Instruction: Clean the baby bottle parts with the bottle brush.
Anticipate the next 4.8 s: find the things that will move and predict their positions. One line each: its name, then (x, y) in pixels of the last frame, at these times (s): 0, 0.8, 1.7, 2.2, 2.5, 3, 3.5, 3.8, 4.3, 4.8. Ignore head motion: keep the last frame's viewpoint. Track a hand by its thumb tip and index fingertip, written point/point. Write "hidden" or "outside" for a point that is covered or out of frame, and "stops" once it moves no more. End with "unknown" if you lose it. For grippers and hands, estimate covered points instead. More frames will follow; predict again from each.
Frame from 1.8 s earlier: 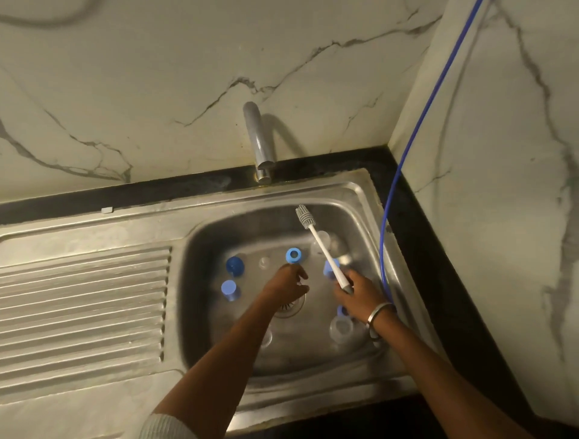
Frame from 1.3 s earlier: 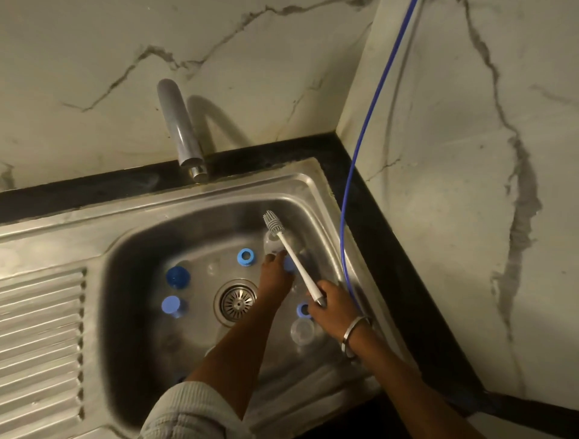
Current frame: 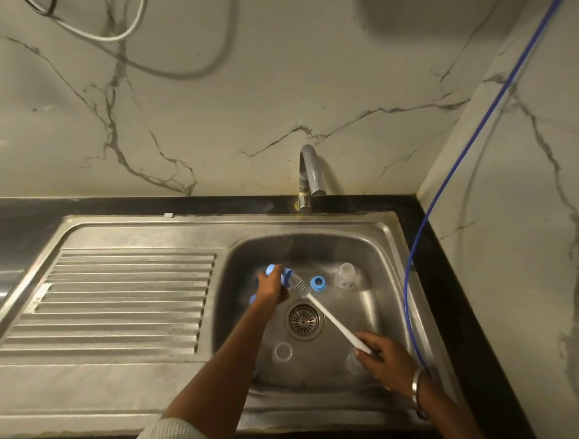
white bottle brush with grey bristles: (340, 326) (338, 323) (335, 314) (336, 322) (338, 315) (336, 314) (344, 316) (336, 312) (337, 309) (339, 303)
light blue bottle cap: (280, 274) (300, 279) (294, 271) (294, 276) (294, 273) (293, 269) (273, 265) (287, 267) (294, 273) (296, 269)
left hand: (282, 269)/(286, 276) (295, 275)/(303, 281) (289, 268)/(292, 267) (289, 271)/(295, 273) (289, 268)/(292, 267) (291, 267)/(288, 266) (275, 260)/(267, 259) (287, 265)/(286, 264) (285, 267)/(299, 267) (288, 263)/(297, 266)
right hand: (356, 353)/(349, 336) (349, 340)/(345, 335) (349, 329)/(341, 322) (341, 340)/(347, 344) (350, 331)/(358, 336) (346, 332)/(349, 335) (350, 332)/(348, 328) (346, 325)/(340, 314) (347, 323)/(342, 313) (346, 319)/(342, 313)

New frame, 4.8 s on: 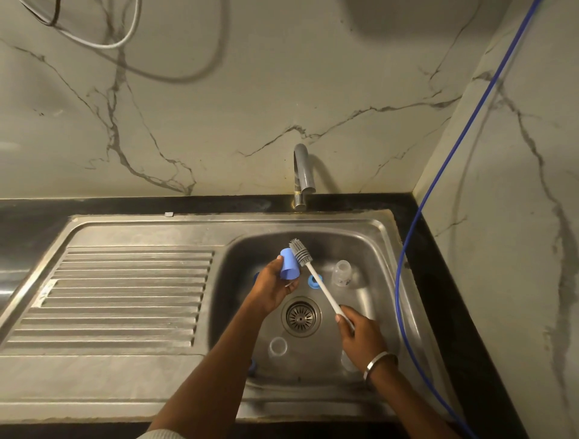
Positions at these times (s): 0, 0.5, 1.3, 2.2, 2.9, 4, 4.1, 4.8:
white bottle brush with grey bristles: (331, 299) (333, 300) (335, 302) (336, 304) (343, 306) (389, 311) stops
light blue bottle cap: (289, 264) (292, 261) (292, 264) (293, 263) (303, 263) (350, 296) stops
left hand: (282, 259)/(291, 262) (282, 256)/(294, 258) (290, 252)/(298, 256) (284, 257)/(293, 259) (295, 260)/(303, 264) (351, 305)/(348, 292) (350, 304)/(348, 291) (356, 317)/(349, 316)
right hand: (338, 314)/(334, 308) (340, 314)/(336, 309) (344, 320)/(340, 314) (345, 322)/(342, 317) (351, 321)/(347, 321) (391, 322)/(390, 325) stops

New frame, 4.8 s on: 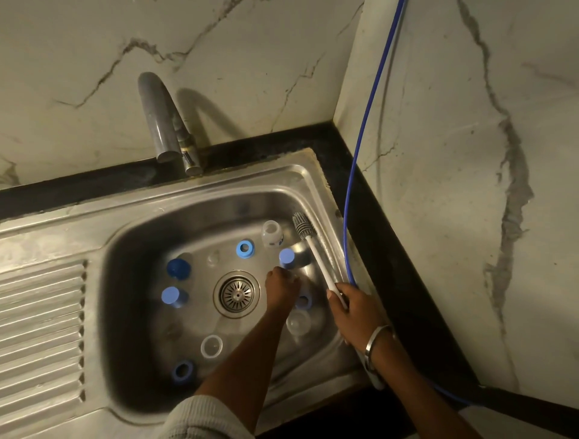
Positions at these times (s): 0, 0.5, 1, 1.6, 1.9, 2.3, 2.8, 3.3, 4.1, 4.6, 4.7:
white bottle brush with grey bristles: (326, 272) (305, 289) (261, 318) (253, 333) (257, 335) (262, 330) (265, 334) (269, 331) (268, 313) (268, 309) (271, 307)
clear bottle nipple: (298, 281) (242, 284) (181, 297) (176, 306) (167, 305) (177, 306) (192, 306) (191, 308) (196, 304) (192, 309) (194, 310)
left hand: (296, 278)/(289, 279) (251, 272)/(249, 278) (186, 271)/(197, 276) (184, 278)/(189, 280) (175, 278)/(177, 276) (176, 271)/(192, 274) (195, 278)/(203, 281) (205, 281)/(210, 285) (200, 282)/(212, 280) (190, 260)/(213, 295) (195, 261)/(214, 300)
right hand: (329, 288)/(329, 292) (312, 310)/(311, 314) (280, 339)/(280, 339) (268, 348)/(268, 346) (273, 350)/(272, 352) (279, 343)/(280, 347) (274, 354)/(284, 348) (284, 345)/(282, 356) (282, 329)/(284, 342) (282, 325)/(286, 333) (283, 322)/(286, 330)

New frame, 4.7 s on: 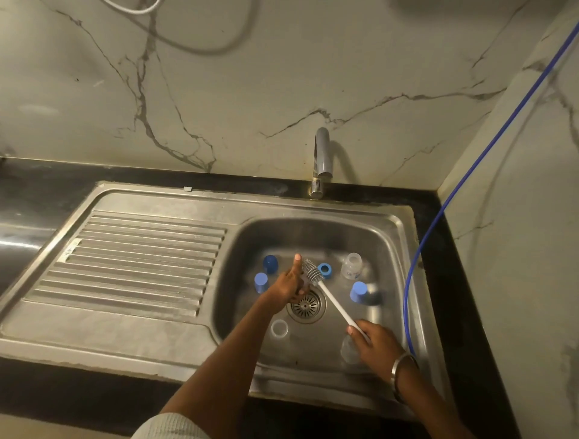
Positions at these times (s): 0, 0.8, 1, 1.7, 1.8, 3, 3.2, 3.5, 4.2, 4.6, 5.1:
white bottle brush with grey bristles: (342, 311) (346, 309) (343, 310) (343, 309) (345, 306) (348, 303) (347, 306) (365, 307) (384, 315) stops
clear bottle nipple: (303, 274) (306, 275) (301, 272) (305, 271) (310, 276) (309, 269) (310, 267) (317, 276) (345, 296) (357, 309) (359, 312)
left hand: (299, 254)/(302, 286) (312, 280)/(314, 268) (306, 283)/(297, 253) (306, 275)/(315, 274) (305, 272)/(315, 275) (310, 274)/(315, 272) (308, 271)/(316, 273) (317, 281)/(316, 271) (347, 302)/(347, 295) (357, 315)/(357, 311) (358, 317)/(352, 310)
right hand: (349, 327)/(348, 336) (352, 325)/(351, 335) (351, 327)/(351, 338) (350, 328)/(352, 339) (351, 323)/(353, 337) (354, 323)/(354, 333) (354, 324)/(355, 335) (370, 325)/(364, 333) (381, 327)/(379, 341) stops

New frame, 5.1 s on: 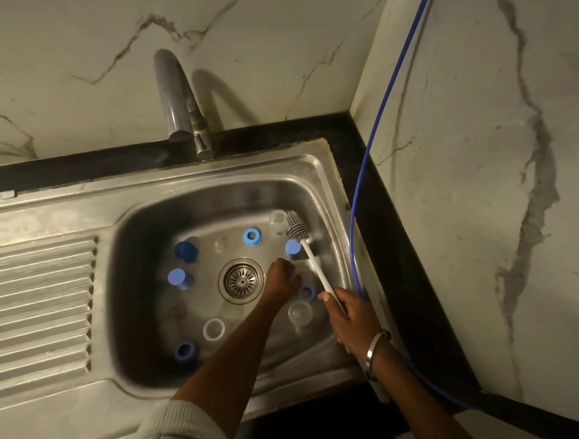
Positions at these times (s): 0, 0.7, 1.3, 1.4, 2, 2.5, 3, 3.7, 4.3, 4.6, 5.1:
white bottle brush with grey bristles: (322, 277) (324, 282) (300, 296) (292, 301) (266, 305) (271, 300) (267, 300) (262, 293) (269, 289) (279, 288) (267, 299)
periwinkle blue screw ring: (307, 293) (305, 291) (239, 263) (234, 265) (215, 272) (216, 264) (214, 262) (214, 260) (206, 267) (210, 273) (215, 269)
left hand: (298, 277)/(291, 272) (304, 285)/(296, 288) (241, 265)/(242, 257) (236, 267)/(238, 258) (219, 259)/(223, 257) (215, 253)/(220, 247) (212, 255)/(212, 239) (209, 252)/(213, 237) (225, 274)/(200, 238) (227, 280)/(218, 240) (225, 277)/(221, 245)
right hand: (322, 292)/(321, 308) (322, 291)/(319, 304) (312, 311)/(308, 308) (306, 315)/(301, 311) (280, 321)/(282, 328) (276, 316)/(283, 318) (272, 314)/(278, 312) (275, 306)/(267, 312) (281, 298)/(277, 301) (287, 288)/(282, 287) (277, 302)/(269, 319)

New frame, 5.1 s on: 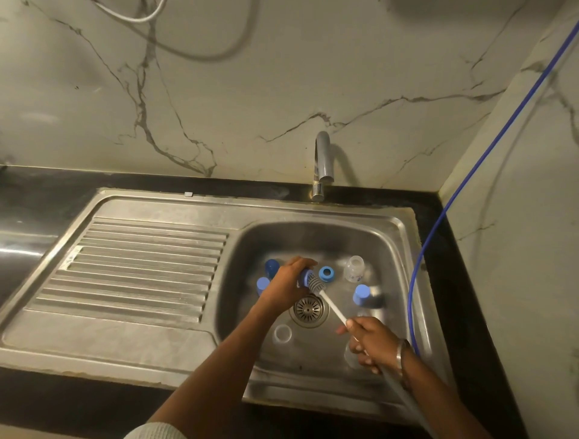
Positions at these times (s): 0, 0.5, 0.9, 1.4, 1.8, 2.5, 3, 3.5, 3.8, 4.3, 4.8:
white bottle brush with grey bristles: (340, 315) (352, 310) (348, 303) (346, 308) (344, 307) (345, 308) (352, 313) (391, 317) (402, 318) stops
periwinkle blue screw ring: (307, 278) (293, 273) (309, 269) (312, 271) (308, 275) (311, 274) (315, 274) (336, 304) (350, 321) (359, 324) (357, 330)
left hand: (309, 290)/(313, 264) (298, 280)/(294, 259) (303, 262)/(316, 268) (308, 259)/(317, 268) (311, 268)/(319, 270) (312, 262)/(322, 267) (313, 259)/(326, 274) (346, 312)/(342, 304) (351, 330)/(351, 318) (363, 337)/(361, 320) (352, 339)/(355, 323)
right hand: (348, 320)/(338, 333) (360, 324)/(357, 333) (355, 317)/(348, 325) (354, 321)/(346, 328) (351, 321)/(344, 329) (353, 324)/(346, 332) (359, 326)/(354, 334) (395, 330)/(384, 336) (406, 331)/(393, 335) stops

